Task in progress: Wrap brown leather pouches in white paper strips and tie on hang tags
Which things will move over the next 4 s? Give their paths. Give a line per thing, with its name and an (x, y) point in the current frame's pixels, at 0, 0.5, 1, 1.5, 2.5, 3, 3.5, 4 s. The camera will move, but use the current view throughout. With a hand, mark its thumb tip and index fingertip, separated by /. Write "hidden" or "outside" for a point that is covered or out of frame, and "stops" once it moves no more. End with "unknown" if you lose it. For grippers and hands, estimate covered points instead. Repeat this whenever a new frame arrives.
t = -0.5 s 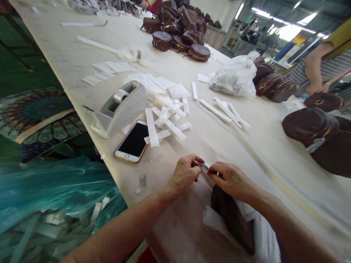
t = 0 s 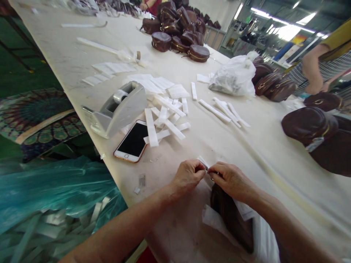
brown hang tag with string: (203, 164) (204, 164) (205, 165) (215, 173) (226, 170) (222, 169) (230, 170) (214, 164)
left hand: (203, 173)/(206, 175) (205, 174)/(204, 177) (208, 171)/(209, 172) (204, 163)/(203, 165) (204, 163)/(203, 167) (209, 167)/(205, 152) (216, 166)/(205, 154) (214, 161)/(201, 146)
right hand: (213, 175)/(206, 176) (213, 173)/(208, 175) (212, 175)/(213, 177) (219, 179)/(214, 174) (222, 173)/(218, 173) (223, 169)/(221, 175) (234, 171)/(231, 176) (212, 164)/(208, 166)

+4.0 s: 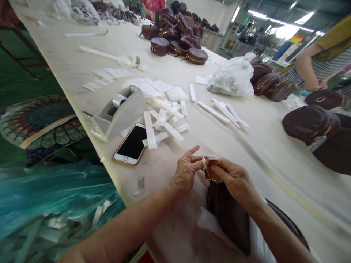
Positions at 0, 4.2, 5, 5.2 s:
brown oval leather pouch: (310, 123) (311, 141) (327, 244) (307, 238)
left hand: (211, 162)/(199, 147) (260, 162)/(259, 154) (296, 222)/(313, 216) (292, 211)/(295, 204)
right hand: (210, 165)/(206, 167) (343, 163)/(328, 167) (344, 259)/(344, 236) (311, 224)/(316, 218)

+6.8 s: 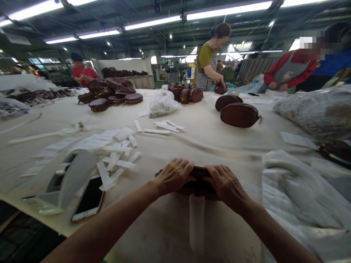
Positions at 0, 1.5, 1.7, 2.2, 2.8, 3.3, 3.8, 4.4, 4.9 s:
brown oval leather pouch: (197, 184) (200, 183) (200, 181) (195, 183) (199, 183) (200, 181) (201, 182) (202, 182) (204, 179)
left hand: (196, 179)/(193, 166) (196, 179)/(194, 175) (196, 177)/(193, 173) (196, 179)/(193, 172) (196, 182)/(192, 175) (196, 180)/(192, 175) (197, 180)/(192, 176) stops
right hand: (205, 177)/(203, 168) (197, 192)/(196, 183) (198, 194)/(196, 184) (206, 183)/(205, 169) (203, 196)/(200, 192) (204, 192)/(199, 189) (202, 188)/(199, 190) (203, 190)/(198, 189) (203, 192)/(198, 190)

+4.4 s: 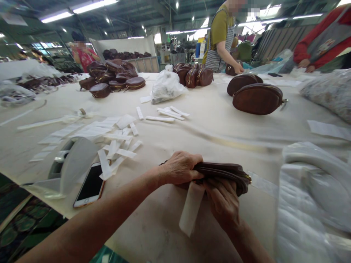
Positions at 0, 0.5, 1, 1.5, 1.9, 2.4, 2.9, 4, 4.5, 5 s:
brown oval leather pouch: (208, 177) (211, 173) (210, 173) (210, 173) (208, 173) (209, 173) (208, 181) (209, 207) (202, 204) (194, 202)
left hand: (202, 175)/(198, 171) (203, 173)/(199, 170) (204, 173)/(198, 170) (204, 175)/(198, 171) (203, 175)/(197, 171) (204, 173)/(201, 172) (203, 186)/(199, 182) (203, 195)/(201, 189) (136, 155)/(143, 148) (120, 145)/(124, 144)
right hand: (208, 187)/(203, 185) (208, 189)/(202, 185) (208, 186)/(203, 183) (210, 185)/(204, 183) (210, 184)/(205, 184) (207, 181)/(202, 180) (213, 194)/(207, 193) (215, 209)/(215, 186) unknown

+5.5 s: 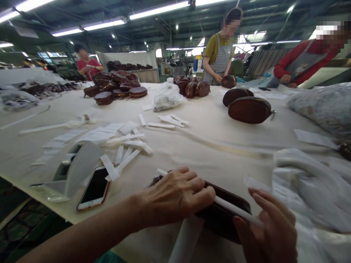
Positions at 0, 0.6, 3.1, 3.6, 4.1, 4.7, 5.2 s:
brown oval leather pouch: (211, 210) (211, 208) hidden (213, 190) (211, 192) (211, 195) (211, 200)
long folded white paper strip: (218, 200) (209, 194) hidden (214, 184) (215, 184) (214, 183) (224, 190)
thin white paper sheet: hidden hidden hidden (289, 171) (304, 176) (235, 136) (199, 175)
left hand: (207, 198)/(212, 194) (187, 187)/(200, 186) unknown
right hand: (240, 208)/(250, 193) (240, 211)/(227, 203) outside (286, 170)/(288, 173) (303, 175)/(301, 174) (249, 165)/(241, 151) (212, 171)/(205, 173)

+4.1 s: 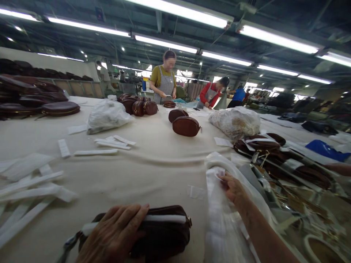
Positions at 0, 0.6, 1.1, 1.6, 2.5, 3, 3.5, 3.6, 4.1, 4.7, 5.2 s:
brown oval leather pouch: (144, 232) (142, 237) (144, 243) (143, 244) outside (149, 227) (155, 226) (153, 229) (155, 227) (156, 231) (149, 237)
long folded white paper strip: (148, 218) (146, 219) (157, 222) (154, 223) (158, 202) (164, 194) (166, 190) (165, 192) hidden hidden hidden
thin white paper sheet: (218, 175) (164, 159) (131, 214) (127, 214) (116, 196) (140, 173) (152, 185) (153, 186) (148, 177) (158, 175) (152, 207)
left hand: (138, 224)/(148, 206) (141, 225)/(146, 208) (142, 233)/(151, 214) (141, 232)/(146, 215) (135, 222)/(137, 209) (151, 199)/(148, 199) (155, 199)/(153, 202) (155, 199)/(153, 202) (154, 200)/(151, 200) (156, 201)/(148, 200) (149, 200)/(151, 194)
right hand: (217, 174)/(217, 174) (177, 184)/(169, 172) (145, 203)/(140, 208) (148, 205)/(145, 208) unknown

